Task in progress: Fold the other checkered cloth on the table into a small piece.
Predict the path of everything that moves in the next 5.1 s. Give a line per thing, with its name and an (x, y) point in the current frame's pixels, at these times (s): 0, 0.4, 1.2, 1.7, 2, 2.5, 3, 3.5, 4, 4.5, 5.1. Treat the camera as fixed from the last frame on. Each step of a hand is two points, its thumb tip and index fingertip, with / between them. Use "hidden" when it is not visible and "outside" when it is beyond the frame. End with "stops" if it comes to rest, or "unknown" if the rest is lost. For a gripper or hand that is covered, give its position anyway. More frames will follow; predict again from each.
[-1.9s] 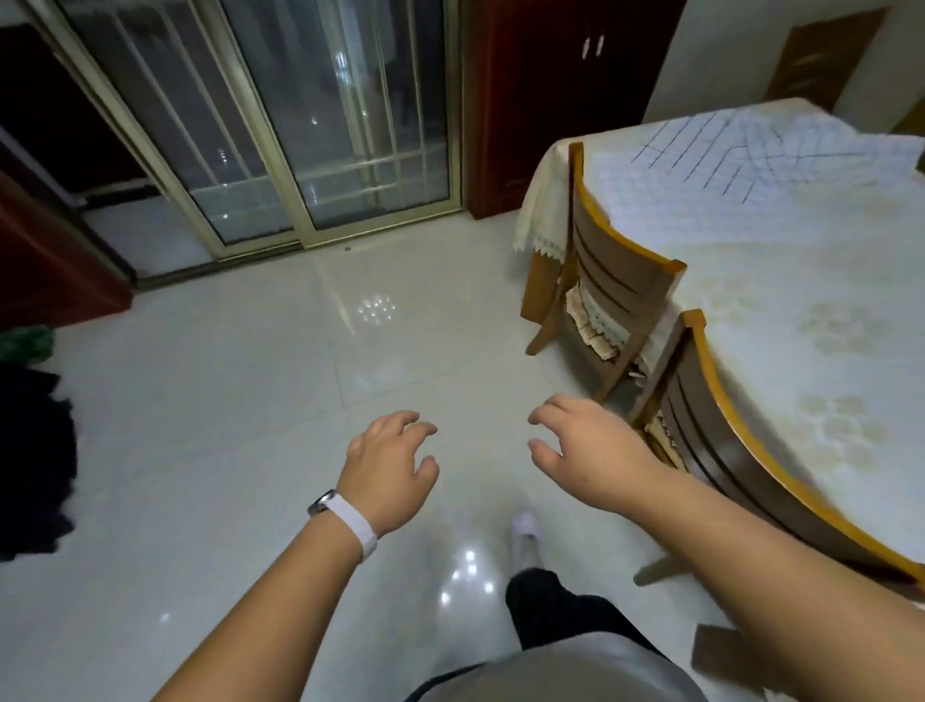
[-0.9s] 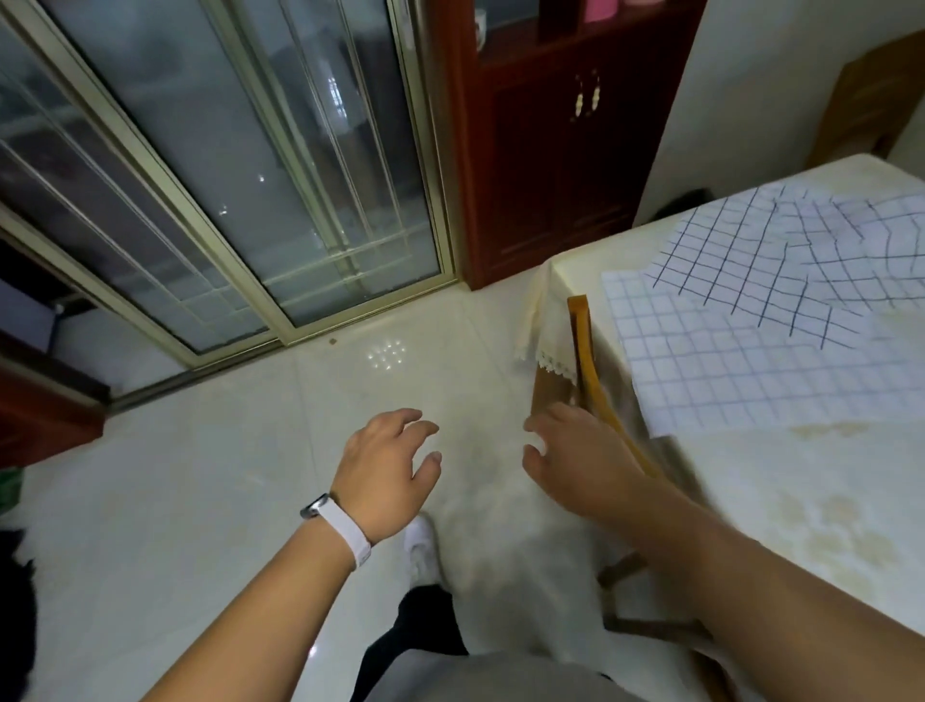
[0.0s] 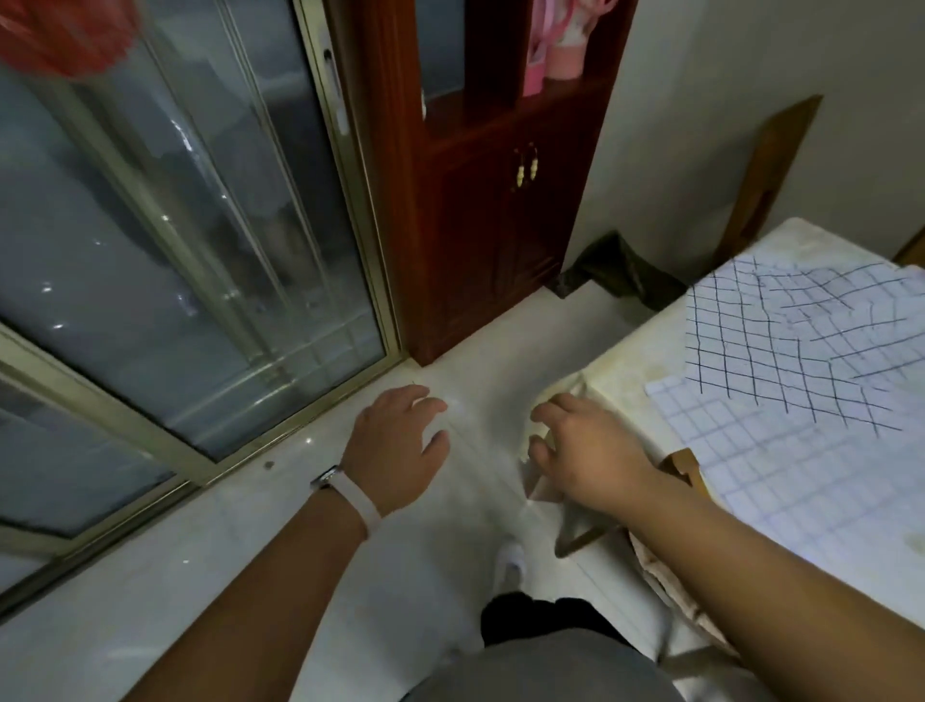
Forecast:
left hand: (442, 431)/(441, 406) (432, 331)/(429, 320) (513, 197)/(519, 201) (566, 172)/(579, 175) (603, 184)/(616, 188) (725, 182)/(739, 188) (798, 204)/(813, 215) (835, 234)/(843, 251) (800, 271)/(804, 281) (775, 287)/(784, 292) (809, 272)/(803, 271)
right hand: (531, 434)/(531, 413) (500, 340)/(502, 331) (557, 224)/(564, 225) (595, 201)/(606, 211) (635, 225)/(646, 234) (743, 222)/(751, 234) (794, 240)/(802, 254) (822, 251)/(827, 271) (808, 287)/(811, 307) (788, 317)/(796, 326) (790, 302)/(811, 315)

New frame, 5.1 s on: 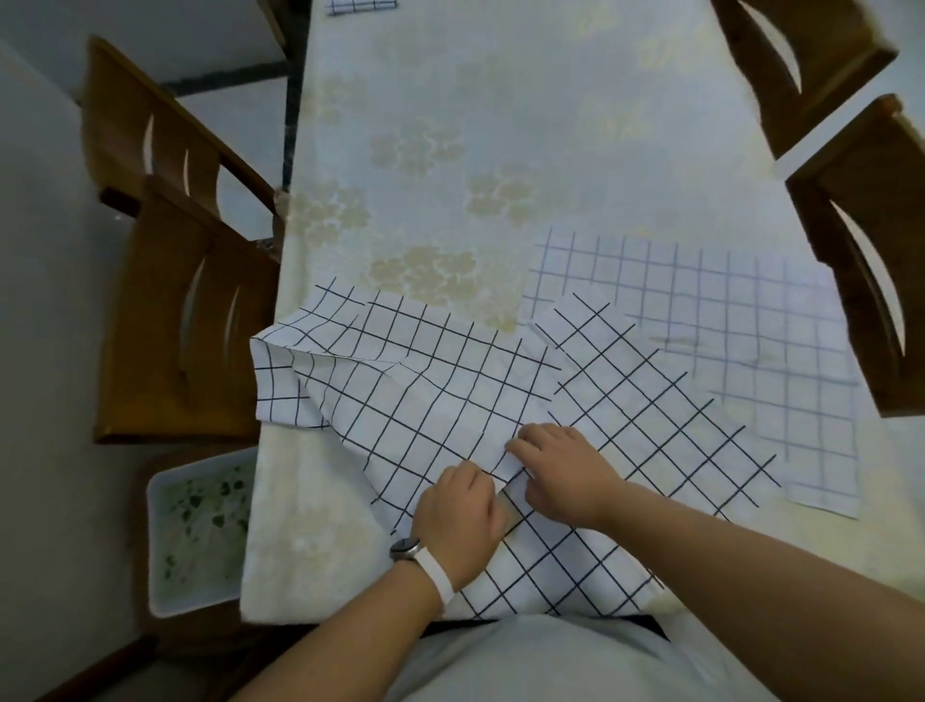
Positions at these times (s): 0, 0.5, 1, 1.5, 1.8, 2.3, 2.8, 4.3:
white cloth with black checkered grid: (419, 394) (406, 397) (454, 424) (477, 447) (490, 462) (471, 446) (451, 401) (452, 402)
left hand: (495, 501)/(487, 510) (449, 536)/(447, 531) (470, 572)/(497, 531) (510, 626)/(507, 607) (519, 648)/(512, 627) (447, 589)/(449, 597) (359, 423)/(370, 427) (347, 357)/(344, 355)
right hand: (533, 484)/(512, 449) (545, 462)/(528, 443) (618, 550)/(611, 538) (646, 565)/(635, 551) (673, 577)/(658, 567) (609, 497)/(611, 492) (509, 357)/(510, 351) (475, 299)/(470, 299)

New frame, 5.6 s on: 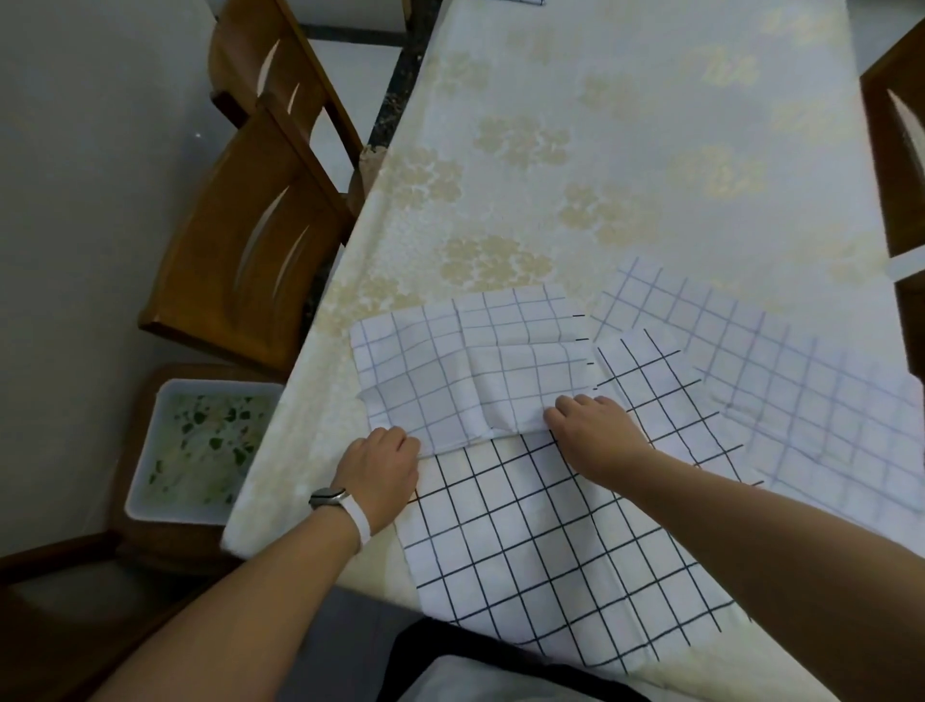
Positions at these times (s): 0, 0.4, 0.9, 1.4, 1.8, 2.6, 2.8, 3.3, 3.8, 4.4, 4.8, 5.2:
white cloth with black checkered grid: (474, 371) (478, 380) (482, 391) (493, 399) (503, 404) (503, 409) (500, 408) (521, 417) (531, 429) (527, 434) stops
left hand: (401, 478)/(403, 472) (364, 497)/(385, 488) (370, 506)/(389, 494) (373, 495)/(386, 491) (387, 485)/(400, 480) (483, 429)/(492, 379) (492, 433)/(504, 383) (500, 435)/(514, 384) (503, 440)/(520, 391) (519, 514)/(522, 457) (523, 520)/(538, 458) (608, 564)/(619, 526)
right hand: (571, 437)/(554, 421) (602, 452)/(587, 445) (599, 471)/(576, 453) (620, 500)/(599, 480) (599, 488)/(578, 470) (600, 417)/(610, 403) (607, 413)/(623, 384) (637, 444)/(627, 425) (626, 472)/(621, 457) (631, 485)/(630, 448) (631, 464)/(641, 444) (648, 446)/(657, 419)

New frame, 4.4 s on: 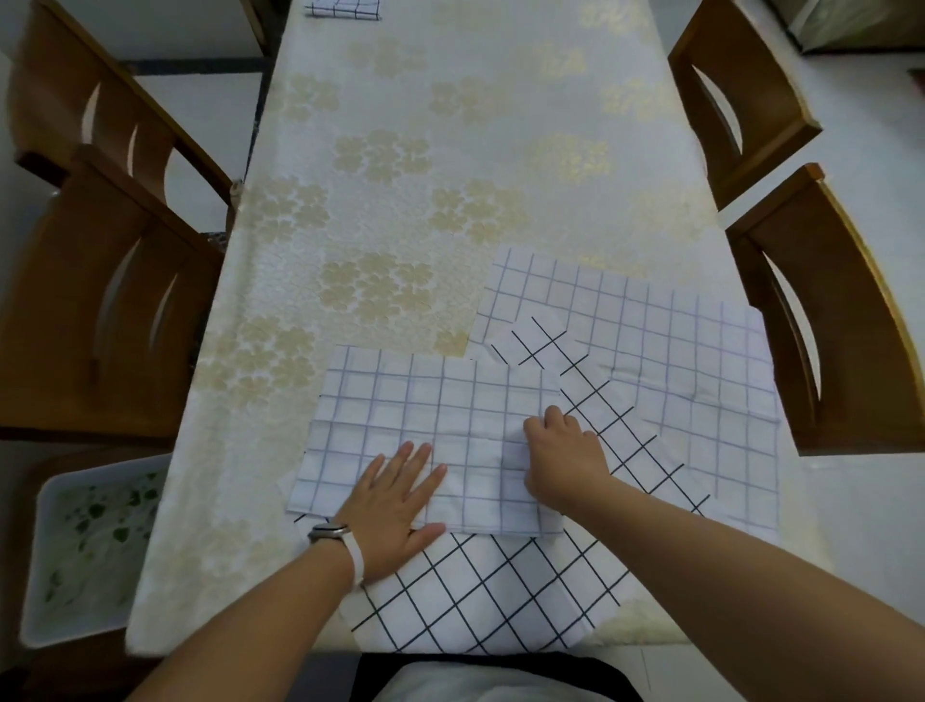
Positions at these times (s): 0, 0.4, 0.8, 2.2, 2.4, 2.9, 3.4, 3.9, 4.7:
white cloth with black checkered grid: (435, 441) (435, 444) (432, 443) (416, 498) (394, 496) (371, 475) (377, 456) (381, 454) (378, 445)
left hand: (441, 522)/(436, 465) (443, 528)/(448, 462) (530, 547)/(535, 506) (466, 590)/(464, 609) (395, 563)/(394, 612) (289, 499)/(288, 479) (308, 469)/(287, 442) (294, 473)/(279, 446) (403, 499)/(411, 452)
right hand: (539, 465)/(533, 430) (534, 445)/(541, 424) (548, 424)/(553, 396) (540, 456)/(530, 445) (499, 434)/(488, 425) (385, 387)/(379, 377) (386, 361)/(388, 359) (410, 365)/(406, 360) (464, 488)/(459, 468)

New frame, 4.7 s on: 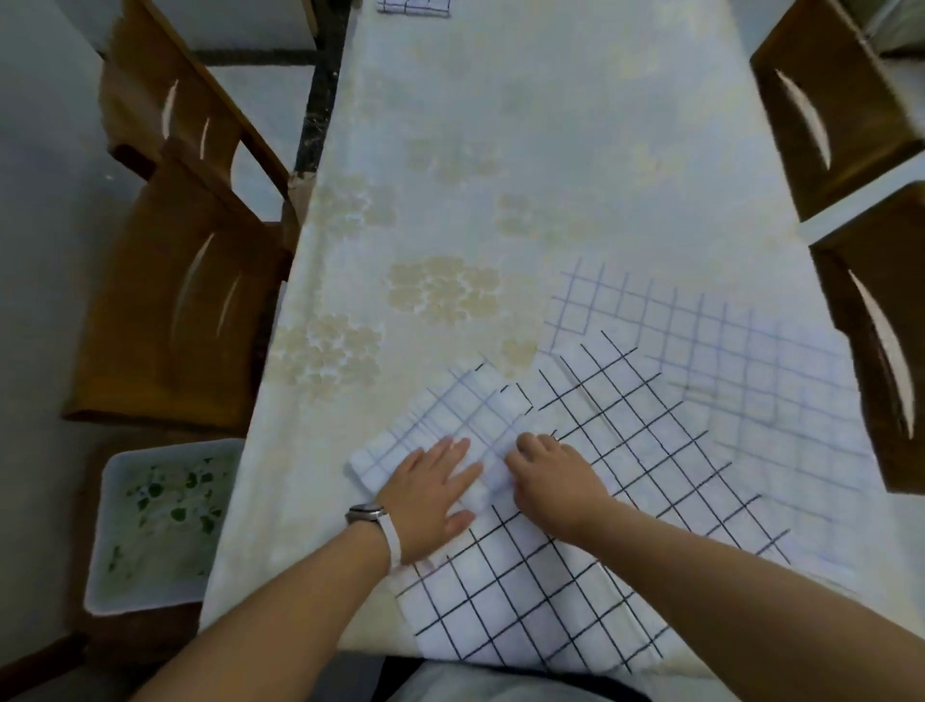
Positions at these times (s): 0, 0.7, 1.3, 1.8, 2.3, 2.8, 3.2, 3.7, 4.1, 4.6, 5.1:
white cloth with black checkered grid: (445, 452) (455, 467) (457, 457) (464, 480) (459, 480) (454, 472) (440, 463) (449, 465) (452, 473) (453, 483) (451, 474)
left hand: (471, 509)/(476, 460) (489, 428)/(519, 385) (485, 388)/(484, 389) (451, 419)/(455, 420) (437, 425)/(441, 431) (389, 472)/(420, 451) (399, 508)/(417, 480) (438, 469)/(441, 455) (448, 469)/(465, 414) (455, 466)/(468, 417) (427, 433)/(410, 436)
right hand: (531, 501)/(526, 481) (513, 446)/(540, 420) (550, 417)/(544, 414) (524, 466)/(518, 452) (518, 482)/(509, 461) (532, 508)/(505, 471) (469, 523)/(467, 493) (464, 523)/(464, 482) (464, 523)/(461, 478) (475, 479)/(492, 454) (508, 476)/(510, 482)

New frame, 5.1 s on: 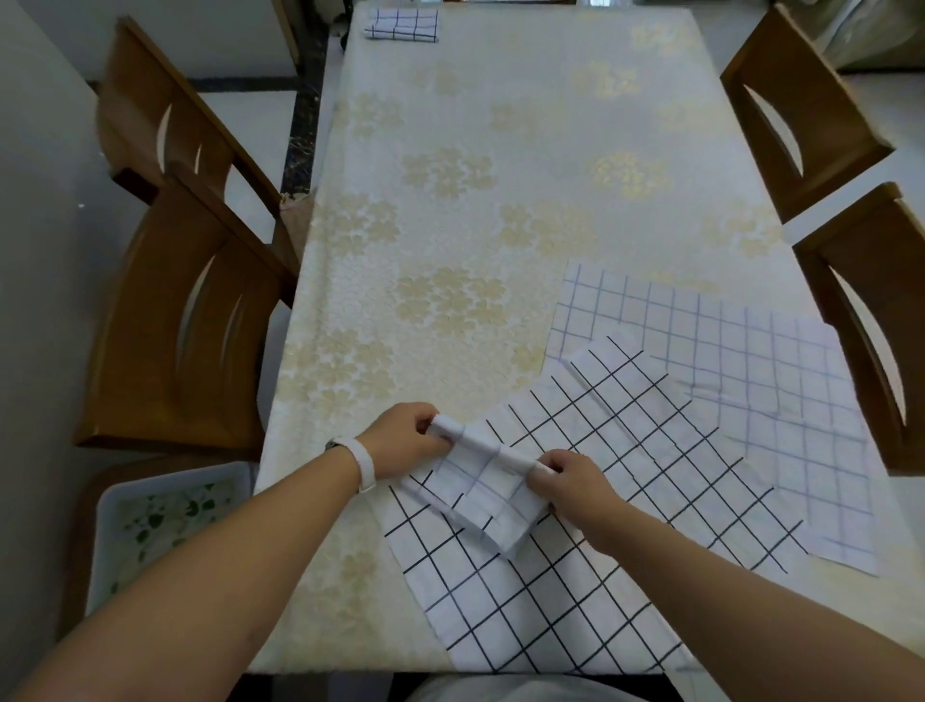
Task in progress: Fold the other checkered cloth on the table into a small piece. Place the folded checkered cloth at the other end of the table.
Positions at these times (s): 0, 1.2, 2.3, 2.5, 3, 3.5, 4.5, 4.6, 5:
white cloth with black checkered grid: (476, 481) outside outside outside outside outside outside outside outside
left hand: (449, 441)/(434, 445) outside outside outside outside outside outside outside outside
right hand: (532, 481)/(535, 486) outside outside outside outside outside outside outside outside

